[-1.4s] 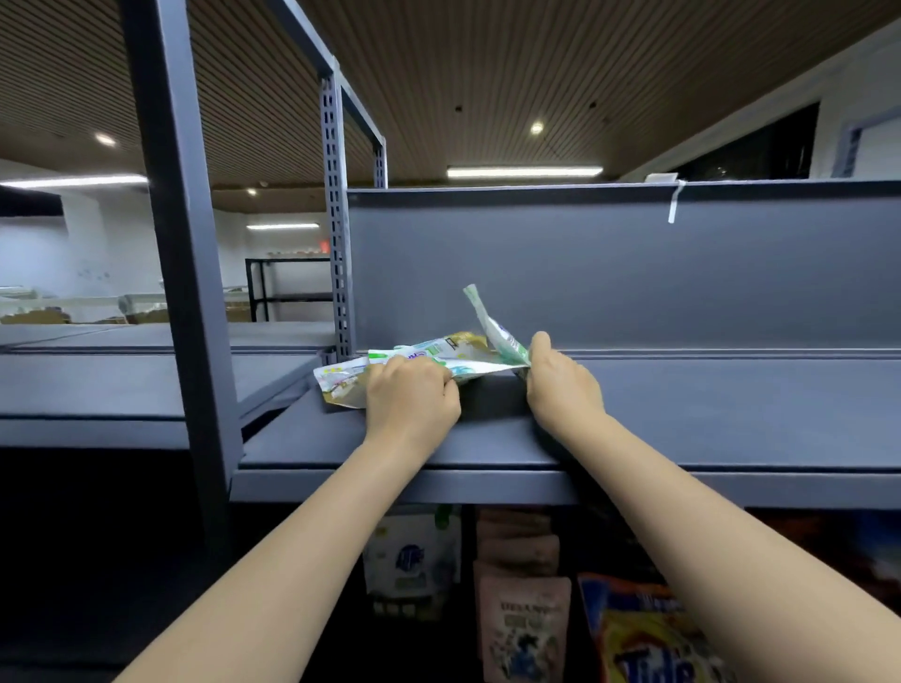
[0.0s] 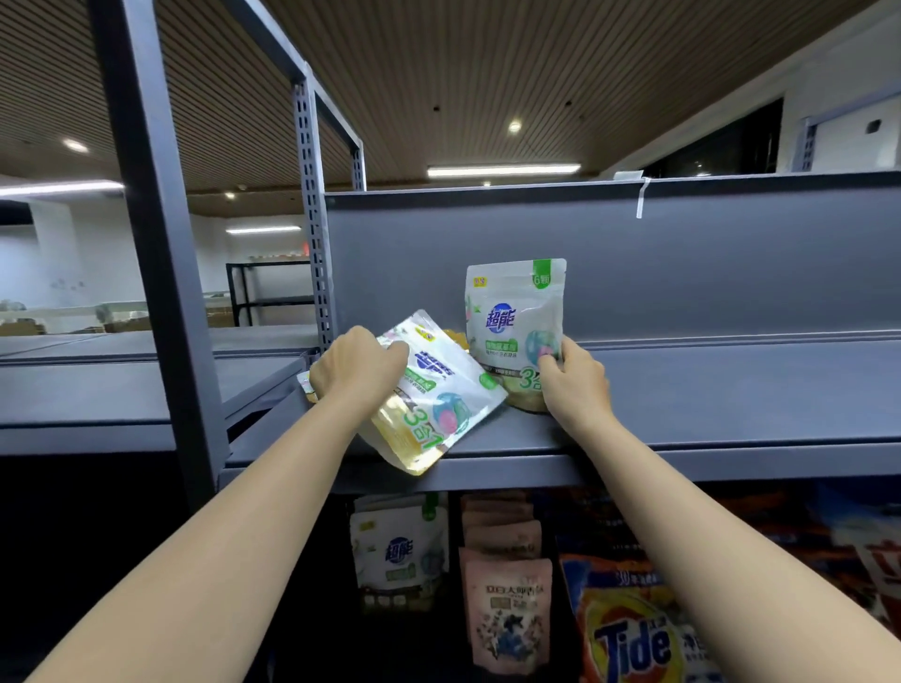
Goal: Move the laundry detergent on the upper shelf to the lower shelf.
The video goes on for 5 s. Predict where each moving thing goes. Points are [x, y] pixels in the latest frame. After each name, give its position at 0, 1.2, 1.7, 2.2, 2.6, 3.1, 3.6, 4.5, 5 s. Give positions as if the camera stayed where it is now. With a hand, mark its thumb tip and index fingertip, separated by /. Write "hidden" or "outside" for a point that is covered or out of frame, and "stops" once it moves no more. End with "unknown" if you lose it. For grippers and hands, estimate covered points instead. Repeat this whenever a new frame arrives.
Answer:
white and green detergent pouch: [428, 394] [385, 624] [381, 557] [394, 553] [390, 535] stops
white and green detergent pouch: [515, 332] [503, 523] [411, 616] [404, 621] [391, 594] [397, 587] [394, 585] [384, 569] [384, 569]
white and green detergent pouch: [308, 384] [308, 384] [308, 384] [308, 384] [308, 384] [308, 384] [308, 384] [308, 384] [363, 384]
white and green detergent pouch: [455, 339] [455, 339] [455, 339] [455, 339] [455, 339] [455, 339] [455, 339] [455, 339] [402, 354]
left hand: [389, 344]/[372, 357] [320, 636]/[332, 641] [343, 606]/[356, 605] [334, 589]/[347, 588] [372, 627]/[359, 598] [389, 630]/[365, 603] [371, 621]/[364, 622] [345, 366]/[351, 375] [322, 352]/[318, 352]
right hand: [547, 352]/[537, 353] [573, 532]/[579, 586] [460, 619]/[450, 613] [437, 634]/[435, 625] [421, 608]/[430, 589] [433, 610]/[440, 596] [433, 630]/[443, 604] [447, 380]/[453, 400] [443, 363]/[422, 338]

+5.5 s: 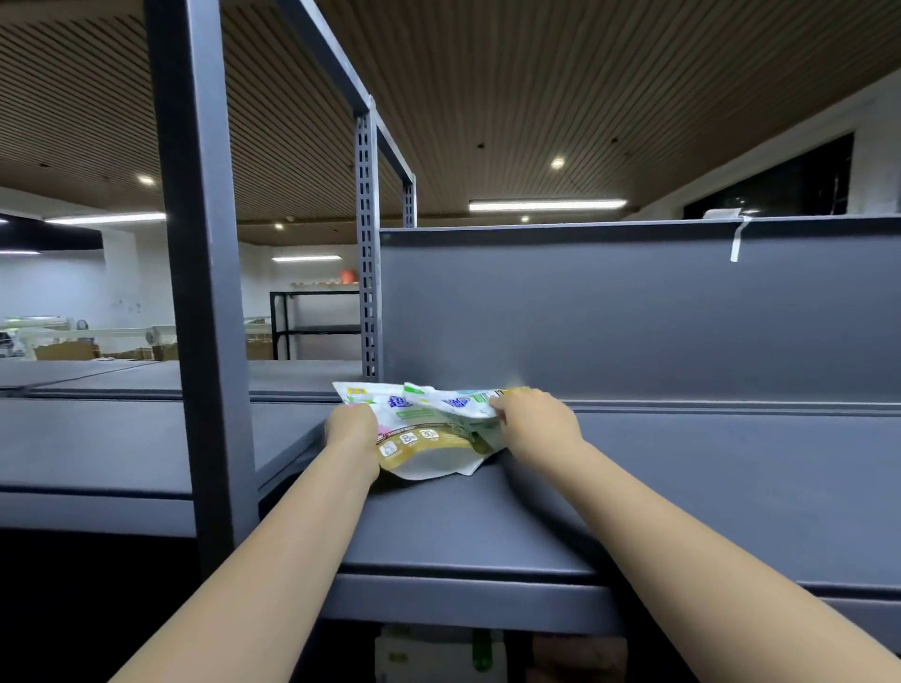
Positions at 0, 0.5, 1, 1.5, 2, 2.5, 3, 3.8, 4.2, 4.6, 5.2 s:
white and green detergent pouch: [411, 439] [414, 412] [432, 423] [405, 440] outside outside outside outside [439, 676] [440, 670] outside
white and green detergent pouch: [462, 408] [491, 420] [540, 437] [588, 426] [607, 635] outside outside outside outside outside outside
left hand: [365, 424]/[379, 407] [403, 404]/[416, 395] [425, 425]/[417, 430] [327, 465]/[367, 485] outside outside outside outside outside outside outside
right hand: [519, 415]/[508, 425] [476, 429]/[488, 446] [574, 454]/[576, 428] [641, 470]/[644, 446] [682, 680]/[661, 641] outside outside outside outside outside outside

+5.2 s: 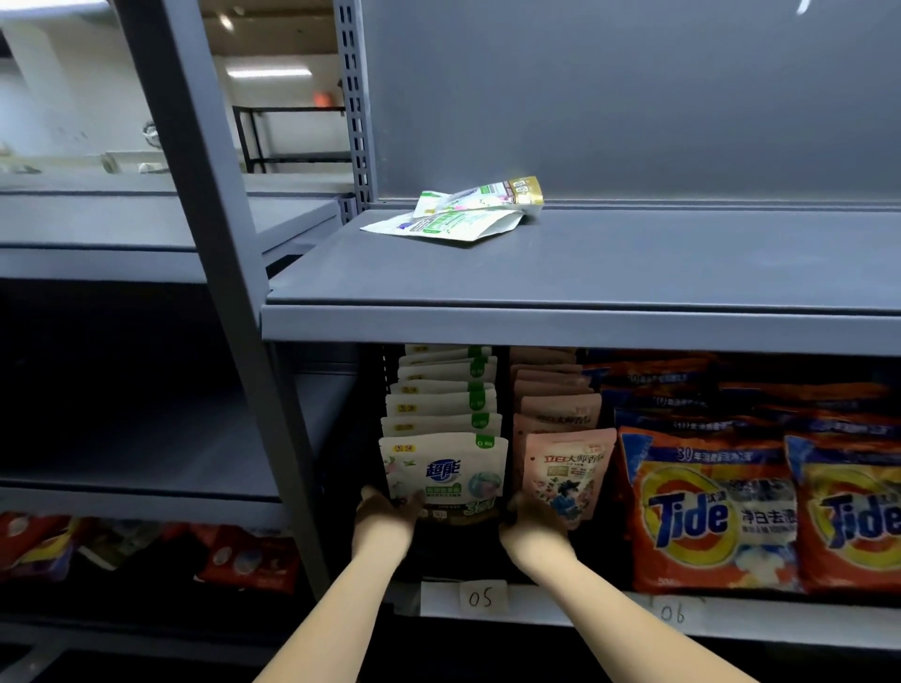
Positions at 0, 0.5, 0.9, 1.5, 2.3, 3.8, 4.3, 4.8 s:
white and green detergent pouch: [445, 225] [445, 225] [445, 225] [489, 220] [463, 232] [524, 273] [517, 282] [580, 275]
white and green detergent pouch: [484, 197] [484, 197] [484, 197] [485, 199] [473, 220] [552, 237] [567, 238] [644, 168]
left hand: [422, 489]/[380, 494] [455, 485]/[440, 486] [517, 326]/[506, 361] [481, 219]/[459, 220] [430, 221]/[456, 209] [462, 241]/[492, 214] [452, 234]/[464, 245] [535, 337]/[562, 261]
right hand: [511, 514]/[508, 505] [541, 510]/[554, 506] [584, 369]/[578, 376] [583, 196]/[577, 210] [536, 205]/[503, 184] [680, 258]/[639, 199] [655, 245]/[620, 207] [733, 205]/[692, 192]

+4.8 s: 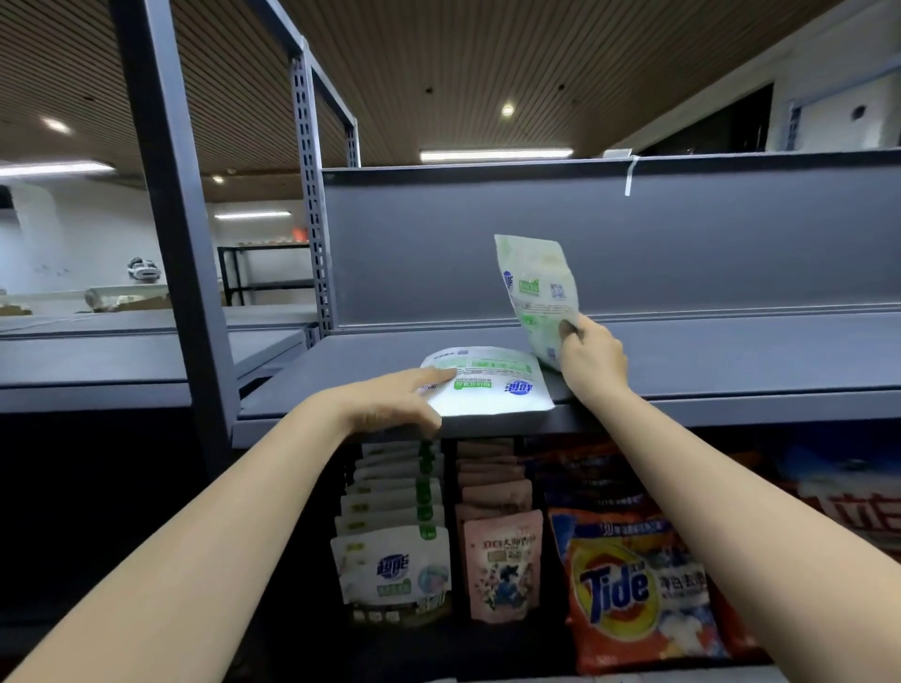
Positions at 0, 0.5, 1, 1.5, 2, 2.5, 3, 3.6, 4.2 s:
white and green detergent pouch: [484, 382] [475, 327] [456, 309] [405, 335] [439, 324] [455, 314] [436, 321] [390, 495] [360, 600]
white and green detergent pouch: [539, 297] [571, 266] [568, 306] [576, 319] [513, 310] [520, 325] [561, 314] [516, 443] [442, 589]
left hand: [436, 430]/[463, 373] [442, 294]/[438, 319] [436, 323]/[431, 309] [347, 339]/[377, 369] [417, 335]/[436, 342] [433, 311]/[440, 326] [405, 332]/[413, 335] [339, 488]/[356, 502] [343, 591]/[347, 594]
right hand: [573, 330]/[551, 320] [595, 294]/[575, 286] [597, 329]/[582, 315] [613, 335]/[592, 334] [506, 344]/[535, 304] [547, 338]/[549, 325] [579, 353]/[584, 327] [562, 449]/[546, 443] [484, 595]/[481, 573]

